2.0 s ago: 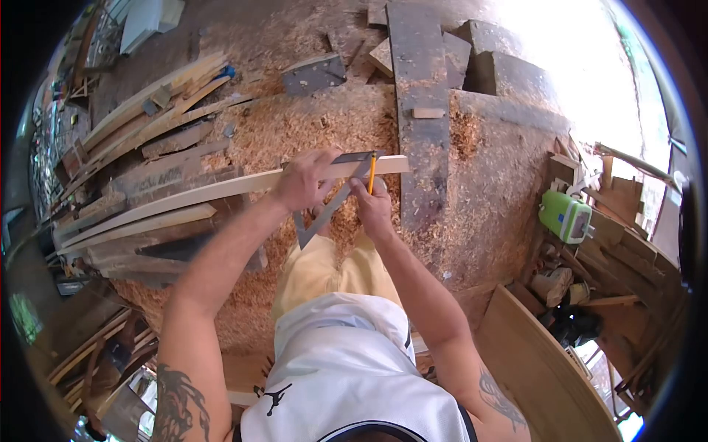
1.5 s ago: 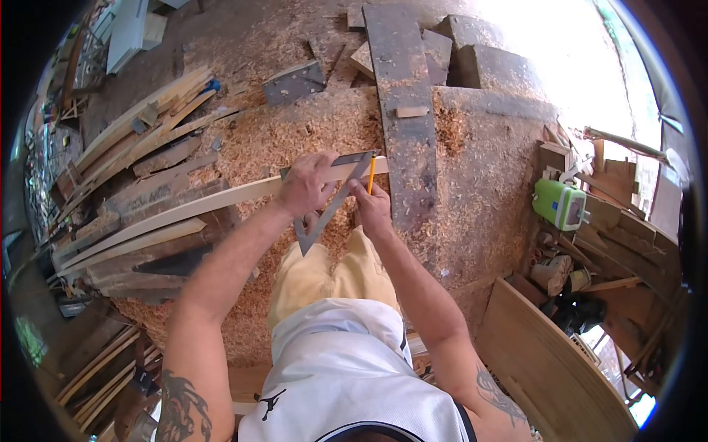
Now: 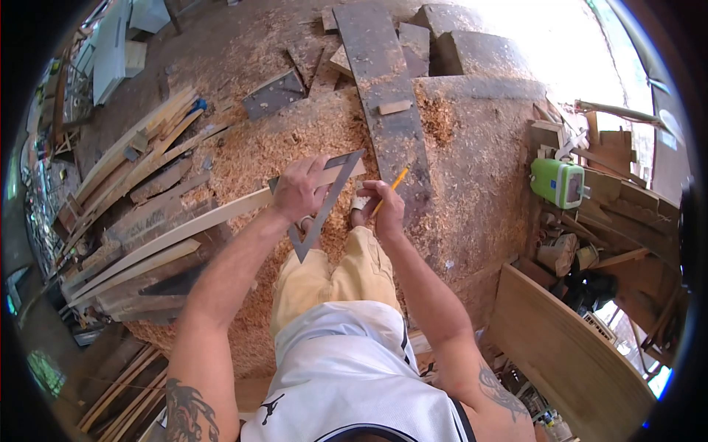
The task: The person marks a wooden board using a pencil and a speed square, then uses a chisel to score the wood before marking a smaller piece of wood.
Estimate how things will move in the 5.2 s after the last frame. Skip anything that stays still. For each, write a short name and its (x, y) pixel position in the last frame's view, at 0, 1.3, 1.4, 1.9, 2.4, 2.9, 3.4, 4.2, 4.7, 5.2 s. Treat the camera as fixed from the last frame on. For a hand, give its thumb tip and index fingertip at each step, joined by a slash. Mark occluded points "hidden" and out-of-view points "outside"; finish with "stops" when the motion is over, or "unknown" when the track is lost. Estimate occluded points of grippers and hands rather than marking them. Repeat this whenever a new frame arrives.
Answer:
yellow pencil: (391, 190) (375, 194) (375, 193) (374, 190) (369, 196) (372, 203) (372, 205) (381, 186) (381, 187) (369, 221)
right hand: (383, 182)/(365, 183) (365, 179)/(370, 168) (364, 179)/(369, 168) (364, 176)/(368, 165) (360, 182)/(364, 172) (360, 191)/(362, 182) (360, 193)/(357, 182) (371, 180)/(371, 168) (369, 177)/(370, 167) (355, 210)/(355, 203)

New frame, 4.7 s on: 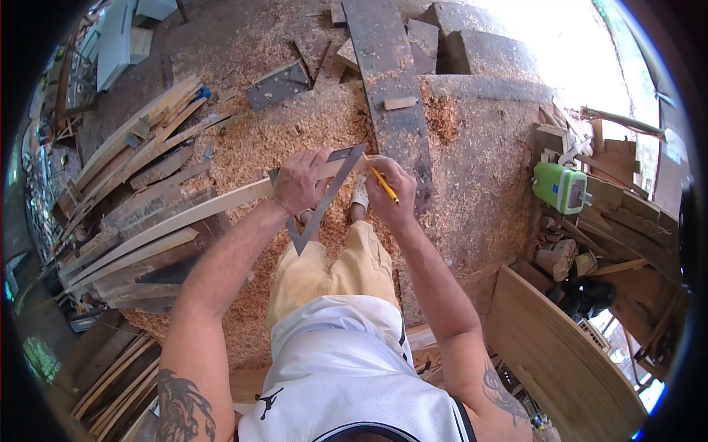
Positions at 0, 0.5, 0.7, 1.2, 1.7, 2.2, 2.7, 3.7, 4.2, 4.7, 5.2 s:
metal triangular speed square: (314, 191) (314, 191) (315, 191) (324, 184) (392, 237) (328, 161) (335, 156) (341, 153) stops
yellow pencil: (383, 182) (370, 216) (380, 215) (395, 230) (408, 237) (408, 236) (404, 231) (406, 224) (418, 158) (390, 119) (382, 120)
left hand: (325, 176)/(328, 148) (325, 177)/(329, 147) (325, 178)/(329, 147) (307, 190)/(312, 182) (355, 255)/(365, 250) (307, 176)/(316, 161) (325, 168)/(327, 154) (332, 166)/(333, 152) (336, 174)/(334, 152) stops
right hand: (371, 172)/(372, 162) (356, 205)/(356, 198) (367, 210)/(369, 205) (382, 228)/(383, 225) (393, 236)/(396, 236) (396, 234)/(397, 233) (390, 229)/(391, 229) (390, 221)/(391, 221) (405, 157)/(400, 158) (374, 126)/(372, 136) (371, 127)/(370, 137)

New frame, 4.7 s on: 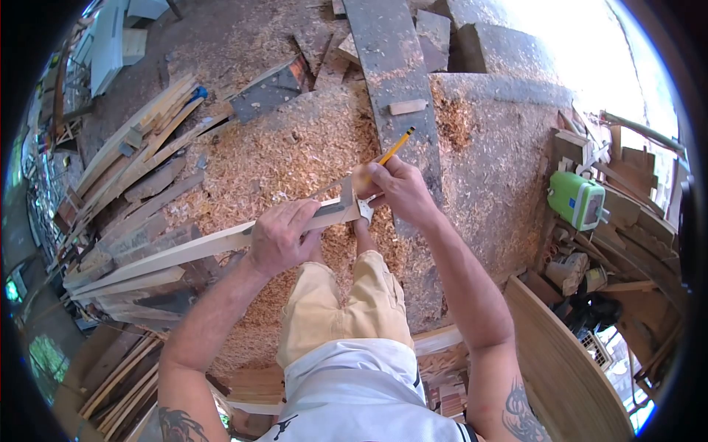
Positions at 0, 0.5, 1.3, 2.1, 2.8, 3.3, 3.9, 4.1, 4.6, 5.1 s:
yellow pencil: (391, 152) (380, 154) (377, 156) (373, 156) (373, 159) (403, 153) (387, 162) (395, 160) (390, 164) (387, 164)
left hand: (320, 226)/(317, 203) (319, 228)/(316, 203) (322, 228)/(317, 203) (315, 216)/(315, 203) (317, 217)/(315, 203) (315, 216)/(315, 202) (316, 216)/(315, 202) (315, 216)/(315, 202) stops
right hand: (369, 164)/(367, 174) (364, 165)/(364, 175) (361, 173)/(363, 175) (362, 179)/(362, 178) (360, 180)/(361, 181) (376, 174)/(376, 181) (367, 180)/(368, 180) (369, 179)/(370, 180) (366, 185)/(368, 186) (364, 187)/(367, 187)

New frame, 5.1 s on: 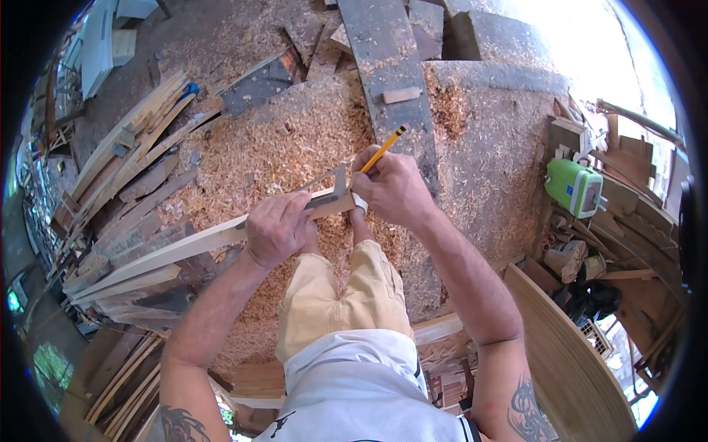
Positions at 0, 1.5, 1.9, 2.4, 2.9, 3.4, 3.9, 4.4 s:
yellow pencil: (381, 151) (384, 155) (378, 156) (375, 152) (361, 148) (391, 141) (373, 141) (367, 144)
left hand: (303, 207)/(307, 194) (314, 221)/(311, 200) stops

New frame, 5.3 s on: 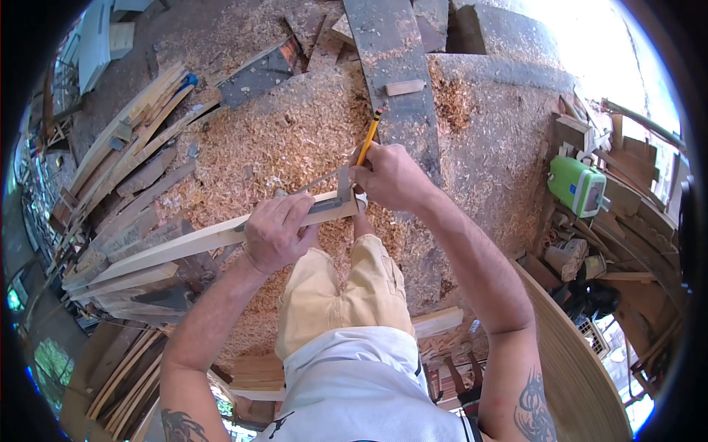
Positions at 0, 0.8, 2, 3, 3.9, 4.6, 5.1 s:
metal triangular speed square: (324, 196) (315, 194) (299, 239) (301, 241) (300, 235) stops
yellow pencil: (367, 141) (444, 200) (416, 262) (387, 276) (366, 251) (362, 242) (361, 237)
left hand: (313, 219)/(311, 197) (302, 208)/(298, 196) (298, 242)/(293, 240) stops
right hand: (357, 172)/(358, 167) (418, 208)/(418, 210) (394, 264)/(395, 263) (363, 272)/(360, 266) (353, 238)/(351, 224) (351, 230)/(349, 216) (350, 225)/(347, 211)

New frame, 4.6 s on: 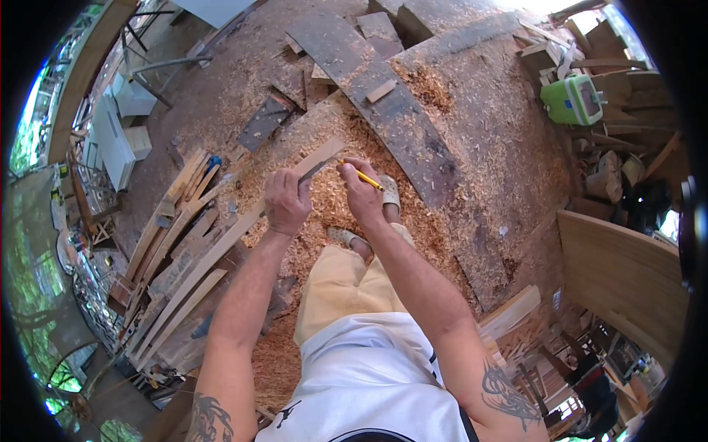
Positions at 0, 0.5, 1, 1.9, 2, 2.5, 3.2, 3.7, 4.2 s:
metal triangular speed square: (308, 175) (307, 174) (307, 174) (307, 174) (307, 174) (308, 174) (306, 174) (306, 174) (295, 200)
yellow pencil: (364, 177) (361, 173) (361, 172) (361, 172) (361, 172) (367, 178) (361, 173) (359, 172) (416, 184)
left hand: (308, 178)/(300, 179) (307, 179)/(301, 179) (307, 179)/(300, 179) (307, 179)/(300, 179) (306, 180)/(300, 179) (306, 180)/(300, 178) (306, 180)/(300, 178) (306, 179)/(299, 177) (292, 212)/(285, 211)
right hand: (348, 166)/(346, 161) (345, 163)/(343, 158) (346, 162)/(343, 159) (346, 160)/(343, 160) (346, 160)/(342, 159) (349, 163)/(345, 161) (346, 160)/(341, 160) (344, 159)/(341, 158) (407, 193)/(403, 199)

